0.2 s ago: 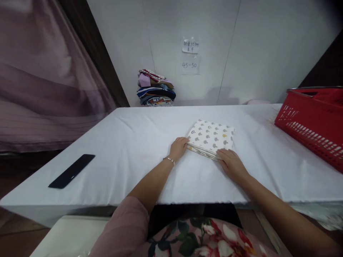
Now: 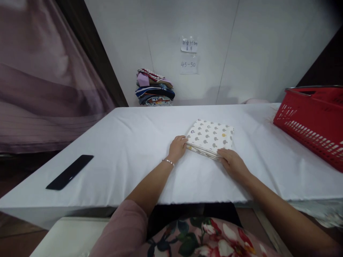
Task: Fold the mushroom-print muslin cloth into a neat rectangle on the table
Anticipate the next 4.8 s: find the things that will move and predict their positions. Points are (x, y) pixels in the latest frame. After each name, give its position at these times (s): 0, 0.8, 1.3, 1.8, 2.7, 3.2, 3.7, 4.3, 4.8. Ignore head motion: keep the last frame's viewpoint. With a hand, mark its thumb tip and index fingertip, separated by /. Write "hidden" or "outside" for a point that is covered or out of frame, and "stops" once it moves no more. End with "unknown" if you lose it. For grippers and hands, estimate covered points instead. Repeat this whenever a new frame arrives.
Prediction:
left hand: (185, 144)/(189, 141) (188, 142)/(193, 141) (189, 139)/(192, 137) (191, 143)/(195, 141) (198, 148)/(200, 150) (200, 147)/(200, 149) (200, 148)/(200, 149) (197, 148)/(201, 147) (199, 141)/(202, 137)
right hand: (221, 158)/(216, 153) (216, 152)/(215, 152) (211, 151)/(212, 150) (214, 147)/(208, 145) (212, 150)/(210, 151) (208, 151)/(208, 150) (213, 151)/(206, 148) (212, 153)/(203, 147) (214, 162)/(203, 152)

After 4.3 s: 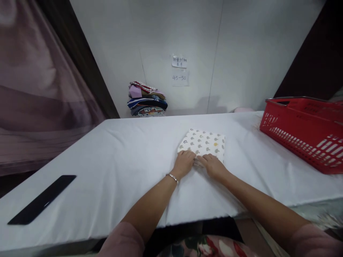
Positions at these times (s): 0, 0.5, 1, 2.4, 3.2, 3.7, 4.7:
white mushroom-print muslin cloth: (203, 145) (203, 147) (202, 148) (199, 150) stops
left hand: (192, 159)/(196, 158) (193, 152)/(196, 147) (193, 154)/(194, 148) (183, 146)/(178, 144) (191, 147)/(186, 141) (192, 146)/(187, 141) (188, 155)/(186, 148)
right hand: (207, 163)/(197, 158) (209, 173)/(198, 163) (206, 145)/(209, 140) (209, 144)/(209, 137) (199, 140)/(201, 135) (194, 140)/(196, 135) (207, 157)/(205, 151)

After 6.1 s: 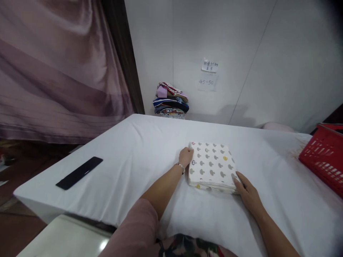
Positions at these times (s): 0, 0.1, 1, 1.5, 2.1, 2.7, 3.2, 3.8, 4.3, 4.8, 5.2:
left hand: (193, 150)/(192, 153) (193, 150)/(191, 153) (194, 162)/(190, 156) (195, 172)/(191, 160) (209, 184)/(211, 181) (209, 179)/(209, 180) (213, 184)/(215, 175) (213, 183)/(213, 183) (216, 184)/(214, 184) (216, 184)/(215, 183) (215, 179)/(215, 180)
right hand: (235, 181)/(235, 172) (235, 181)/(235, 173) (235, 178)/(234, 172) (240, 180)/(240, 172) (230, 188)/(227, 180) (229, 186)/(224, 180) (232, 184)/(226, 181) (229, 188)/(225, 182) (230, 188)/(225, 183) (231, 187)/(225, 182) (231, 184)/(226, 180)

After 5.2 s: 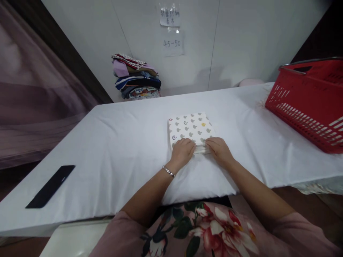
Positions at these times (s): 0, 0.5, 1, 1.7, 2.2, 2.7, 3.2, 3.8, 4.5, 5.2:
white mushroom-print muslin cloth: (191, 131) (191, 132) (190, 133) (190, 134) (190, 135) (189, 133) (190, 136) (193, 138) (193, 137) (172, 134)
left hand: (194, 147)/(195, 147) (193, 151)/(194, 154) (192, 153)/(193, 154) (192, 152)/(192, 154) (193, 151)/(192, 154) (197, 149)/(197, 139) (195, 143)/(195, 135) (186, 134)/(182, 127) (179, 133)/(171, 130) (157, 134)/(152, 133)
right hand: (208, 146)/(204, 144) (207, 149)/(202, 148) (209, 149)/(202, 147) (207, 148)/(200, 147) (210, 150)/(202, 149) (203, 141)/(197, 135) (194, 131)/(196, 124) (195, 122)/(199, 115) (208, 135)/(211, 126) (186, 132)/(187, 125)

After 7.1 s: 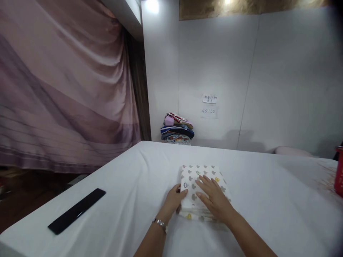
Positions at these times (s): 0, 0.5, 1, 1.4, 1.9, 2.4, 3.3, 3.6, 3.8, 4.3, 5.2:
right hand: (199, 195)/(195, 183) (196, 197)/(194, 187) (200, 200)/(196, 195) (188, 197)/(187, 192) (185, 197)/(186, 195) (184, 213)/(184, 201) (184, 215)/(183, 208) (189, 205)/(188, 206) (197, 195)/(197, 199) (188, 208)/(186, 208) (228, 187)/(228, 184)

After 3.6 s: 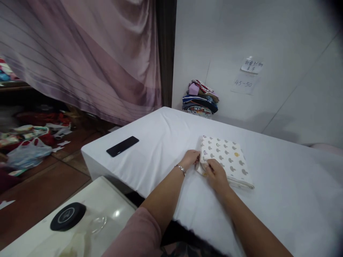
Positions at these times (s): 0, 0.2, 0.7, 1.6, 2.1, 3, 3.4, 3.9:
left hand: (200, 153)/(200, 157) (200, 153)/(200, 158) (200, 158)/(201, 159) (204, 151)/(200, 154) (207, 142)/(204, 144) (203, 138)/(201, 142) (201, 137)/(201, 142) (203, 140)/(201, 136)
right hand: (207, 164)/(205, 165) (217, 159)/(214, 162) (206, 166)/(203, 166) (245, 161)/(245, 160) (242, 160)/(244, 158) (240, 159)/(240, 156) (239, 159)/(240, 157) (238, 157)/(238, 151)

